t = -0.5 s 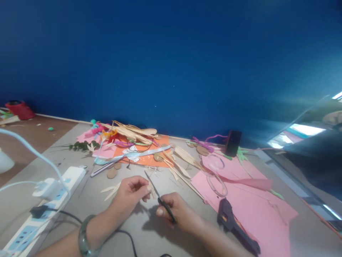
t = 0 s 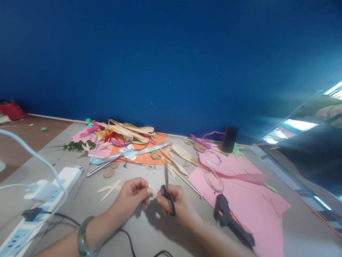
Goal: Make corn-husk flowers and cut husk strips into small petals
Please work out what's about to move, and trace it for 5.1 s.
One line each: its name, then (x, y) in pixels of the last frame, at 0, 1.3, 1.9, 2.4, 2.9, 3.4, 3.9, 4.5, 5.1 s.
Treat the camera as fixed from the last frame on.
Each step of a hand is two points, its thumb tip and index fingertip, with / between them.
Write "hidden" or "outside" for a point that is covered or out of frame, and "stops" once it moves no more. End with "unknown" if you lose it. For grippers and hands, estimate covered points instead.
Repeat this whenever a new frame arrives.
black-handled scissors: (167, 189) (156, 200) (155, 198) (154, 198) (154, 199) (155, 197) (155, 198) (156, 198) (170, 183)
small pale corn-husk flower piece: (154, 194) (149, 191) (149, 190) (149, 191) (147, 187) (147, 184) (146, 184) (146, 184) (152, 194)
left hand: (153, 189)/(148, 193) (149, 183)/(147, 189) (149, 182)/(145, 191) (149, 182)/(146, 191) (147, 180)/(146, 188) (147, 179)/(145, 184) (147, 179)/(143, 186) (147, 179)/(143, 187) (153, 185)/(150, 195)
right hand: (154, 196)/(159, 200) (151, 211)/(152, 211) (148, 210)/(156, 215) (147, 209)/(160, 216) (152, 212)/(152, 216) (149, 209)/(154, 215) (147, 208)/(160, 215) (148, 209)/(163, 214) (158, 190)/(156, 190)

